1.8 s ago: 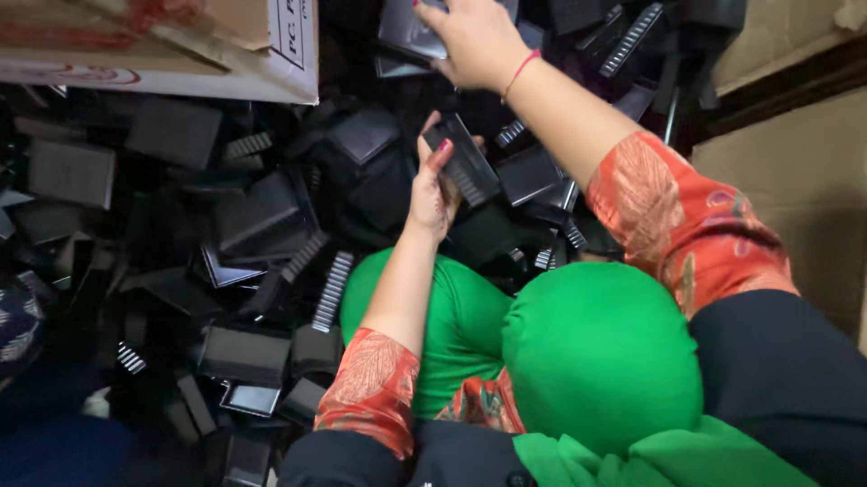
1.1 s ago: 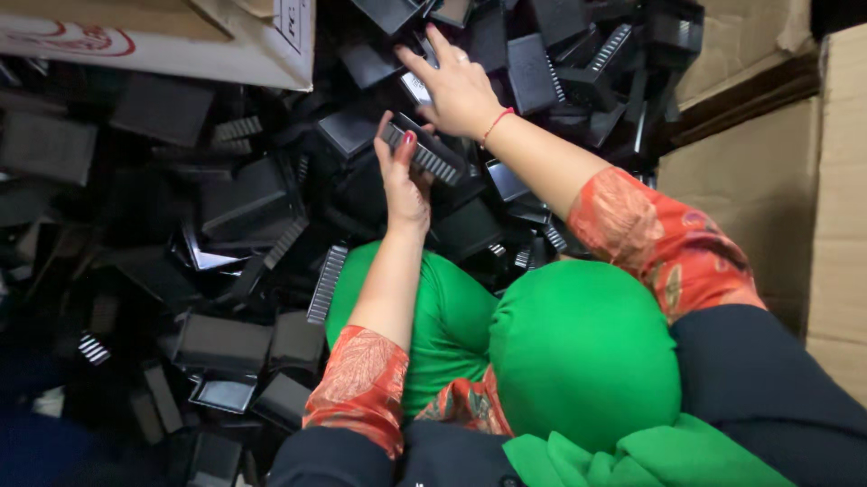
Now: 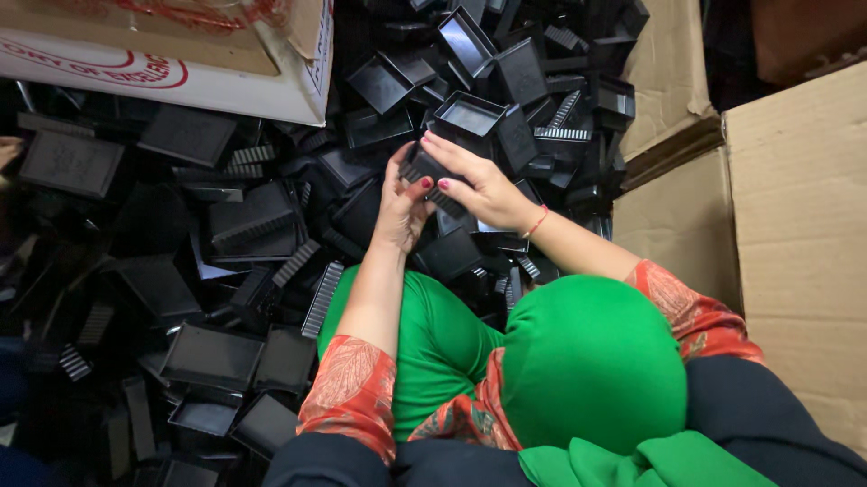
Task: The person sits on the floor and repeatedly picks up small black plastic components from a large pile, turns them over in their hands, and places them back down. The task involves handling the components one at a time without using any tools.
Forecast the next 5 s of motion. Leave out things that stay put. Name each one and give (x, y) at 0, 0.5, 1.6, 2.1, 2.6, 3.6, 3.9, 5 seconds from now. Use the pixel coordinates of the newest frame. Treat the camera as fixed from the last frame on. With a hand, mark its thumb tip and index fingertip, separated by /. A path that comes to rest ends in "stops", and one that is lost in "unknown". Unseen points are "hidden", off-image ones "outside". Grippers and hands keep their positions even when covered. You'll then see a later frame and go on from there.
black plastic case lid: (439, 165) (430, 177) (420, 172) hidden hidden hidden hidden hidden
black plastic case lid: hidden hidden hidden hidden hidden hidden (432, 72) (437, 173)
left hand: (429, 180)/(411, 143) (414, 181)/(404, 153) (370, 154)/(386, 151) (342, 164)/(392, 156) (368, 164)/(416, 162) (390, 172)/(436, 162) (407, 166)/(414, 155) (428, 194)/(423, 158)
right hand: (445, 184)/(426, 142) (432, 227)/(417, 159) (436, 202)/(425, 160) unknown

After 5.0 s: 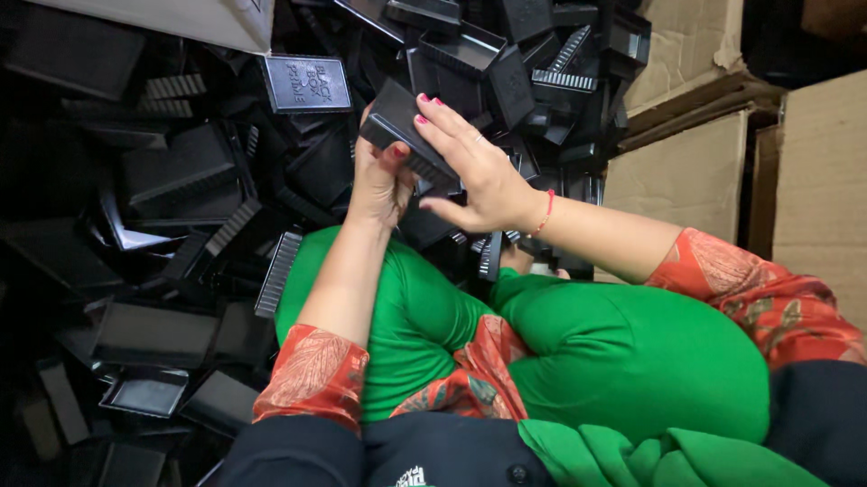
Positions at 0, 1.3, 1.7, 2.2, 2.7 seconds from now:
black plastic lid with embossed lettering: (308, 82) (308, 82) (347, 58) (325, 78) (301, 100)
black plastic case half: hidden hidden (420, 82) (443, 108) (433, 130)
left hand: (399, 146)/(395, 100) (329, 93)/(296, 84) (356, 85)/(293, 61) (368, 81)/(351, 4) (374, 69)/(368, 53)

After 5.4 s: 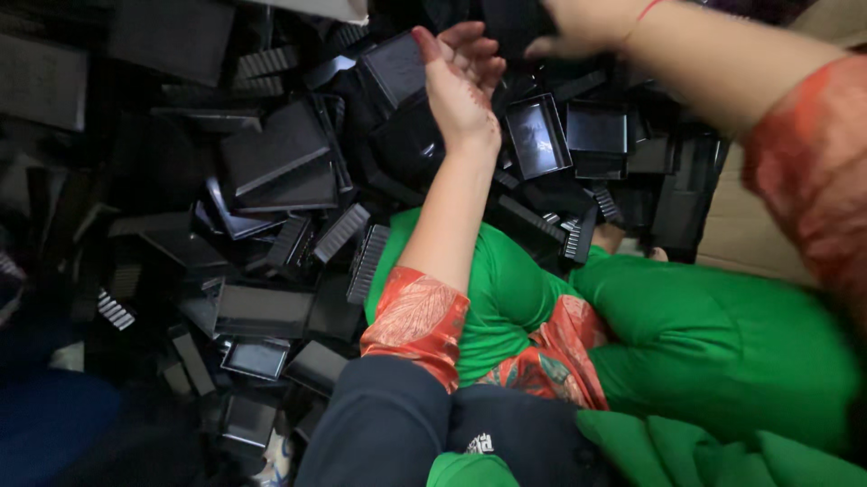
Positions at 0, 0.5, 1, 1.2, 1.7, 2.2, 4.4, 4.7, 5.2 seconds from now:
black ribbed plastic case half: hidden hidden (457, 58) (457, 48) (487, 57) (469, 37) hidden hidden hidden
black plastic case lid: hidden hidden hidden hidden (520, 5) outside hidden hidden hidden
black ribbed plastic case half: hidden hidden hidden hidden hidden hidden (501, 122) (503, 130) (469, 169)
left hand: (415, 37)/(473, 32) (458, 39)/(474, 45) (416, 36)/(444, 21) (431, 51)/(432, 1) (463, 44)/(465, 11) (458, 24)/outside unknown

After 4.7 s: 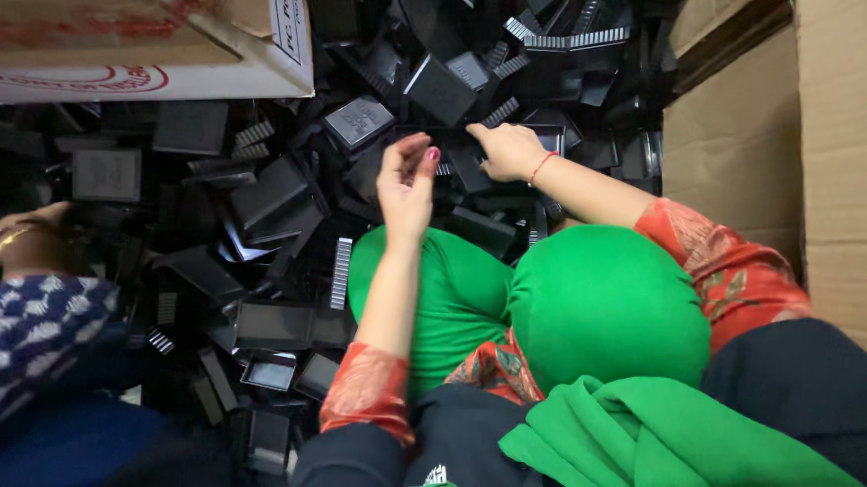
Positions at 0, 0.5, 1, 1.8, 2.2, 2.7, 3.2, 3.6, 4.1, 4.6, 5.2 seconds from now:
black ribbed plastic case half: (470, 165) (435, 196) (428, 194) (396, 134) (343, 116) (368, 124) hidden hidden hidden hidden hidden
black plastic case lid: hidden hidden hidden (402, 114) (344, 83) (363, 108) hidden hidden hidden hidden hidden
black ribbed plastic case half: hidden hidden hidden hidden hidden hidden hidden hidden (376, 88) (433, 94) (439, 108)
black plastic case lid: hidden hidden hidden hidden hidden hidden hidden hidden (413, 69) (446, 75) (449, 93)
left hand: (427, 155)/(415, 142) (379, 160)/(417, 140) (396, 177)/(428, 151) (380, 121)/(376, 88) (375, 132)/(325, 53) (399, 91)/(291, 66) (329, 54)/(305, 66) (403, 174)/(388, 137) (407, 123)/(361, 80) (451, 115)/(391, 64) (445, 125)/(392, 73)
right hand: (483, 167)/(470, 126) (438, 153)/(437, 142) (420, 59)/(399, 22) (430, 135)/(383, 80) (398, 155)/(344, 82) (404, 160)/(384, 103) (416, 107)/(406, 88) (441, 157)/(404, 125) (441, 112)/(414, 34) (469, 116)/(439, 46) (470, 143)/(429, 57)

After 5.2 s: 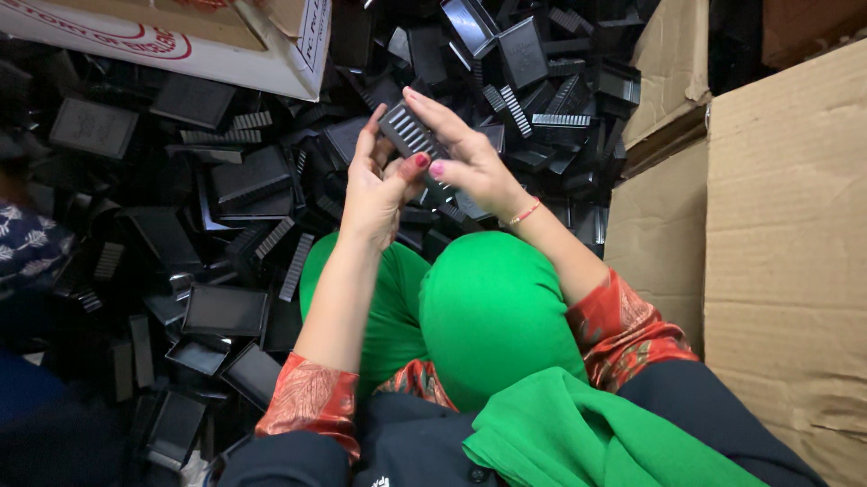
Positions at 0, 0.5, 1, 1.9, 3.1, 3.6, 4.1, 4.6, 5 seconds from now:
black ribbed plastic case half: (412, 143) (406, 168) hidden hidden hidden hidden hidden hidden hidden
black plastic case lid: (423, 133) (408, 156) hidden hidden hidden hidden hidden hidden hidden
black ribbed plastic case half: hidden hidden hidden (435, 142) (399, 158) (397, 162) (346, 135) hidden hidden
black plastic case lid: hidden hidden hidden hidden (396, 136) (404, 150) (345, 125) hidden hidden
left hand: (414, 158)/(379, 107) (404, 167)/(345, 157) unknown
right hand: (432, 177)/(409, 99) (426, 173)/(416, 145) (461, 124)/(463, 106) (440, 142)/(444, 131) (418, 145)/(400, 116) (422, 187)/(409, 140) (429, 181)/(424, 166) (454, 143)/(452, 132) (436, 189)/(418, 154)

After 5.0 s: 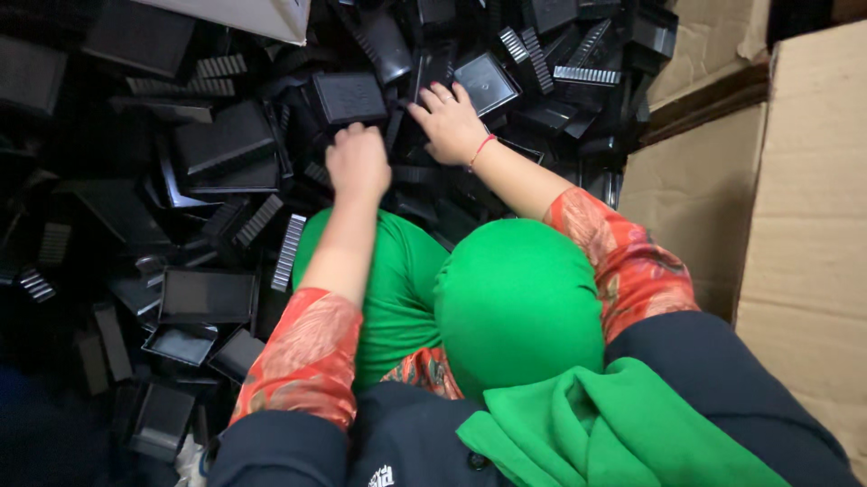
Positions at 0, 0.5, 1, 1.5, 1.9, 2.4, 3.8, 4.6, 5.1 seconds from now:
black ribbed plastic case half: (433, 70) (480, 68) (367, 120) (386, 138) (394, 127) (400, 122) hidden hidden hidden
black plastic case lid: hidden hidden hidden (464, 47) (448, 62) (409, 102) hidden hidden hidden
black plastic case half: hidden hidden hidden hidden hidden hidden (428, 131) (385, 162) (380, 145)
left hand: (368, 148)/(368, 140) (379, 133)/(377, 119) (338, 100)/(362, 91) (346, 113)/(373, 91) (369, 102)/(376, 88) (392, 106)/(387, 85) outside (370, 123)/(391, 125) (339, 130)/(386, 130)
right hand: (428, 146)/(409, 104) (477, 105)/(471, 73) (406, 132)/(401, 116) (433, 89)/(427, 53) (438, 70)/(447, 20) (418, 117)/(397, 76) (440, 108)/(440, 78) (403, 167)/(388, 153) (467, 130)/(454, 91)

